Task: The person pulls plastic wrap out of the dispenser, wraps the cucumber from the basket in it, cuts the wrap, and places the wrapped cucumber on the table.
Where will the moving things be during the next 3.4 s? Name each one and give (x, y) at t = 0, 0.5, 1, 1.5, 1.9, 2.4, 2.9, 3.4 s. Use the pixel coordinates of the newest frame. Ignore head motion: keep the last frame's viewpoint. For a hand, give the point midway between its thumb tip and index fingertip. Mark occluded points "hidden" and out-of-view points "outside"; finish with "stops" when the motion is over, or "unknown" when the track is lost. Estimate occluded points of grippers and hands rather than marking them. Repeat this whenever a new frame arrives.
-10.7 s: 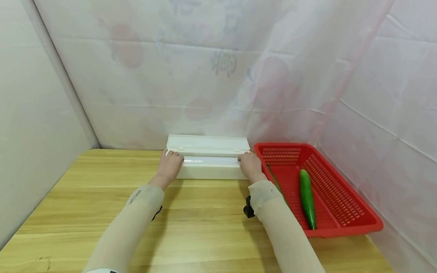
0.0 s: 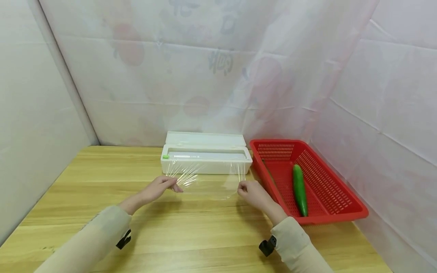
clear plastic wrap sheet: (208, 179) (208, 185) stops
left hand: (182, 187) (187, 203) (189, 200) (187, 206) (182, 208) stops
right hand: (246, 194) (245, 203) (243, 204) (241, 208) (244, 207) (249, 210) (247, 213) (268, 172)

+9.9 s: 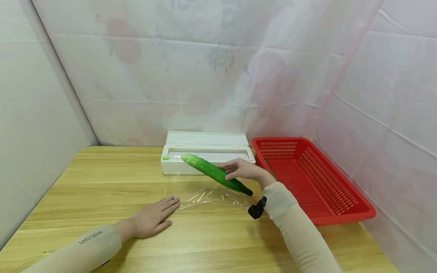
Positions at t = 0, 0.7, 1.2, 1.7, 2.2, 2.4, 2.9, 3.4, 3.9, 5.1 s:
clear plastic wrap sheet: (208, 190) (208, 190) (208, 190) (207, 181) stops

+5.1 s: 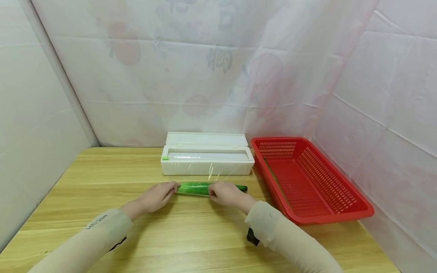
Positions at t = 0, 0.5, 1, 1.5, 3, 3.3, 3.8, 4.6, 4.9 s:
left hand: (182, 191) (182, 192) (182, 183) (175, 180) (195, 189) stops
right hand: (218, 199) (221, 195) (220, 189) (220, 185) (244, 192) (245, 187) (233, 192) (235, 189) (239, 192)

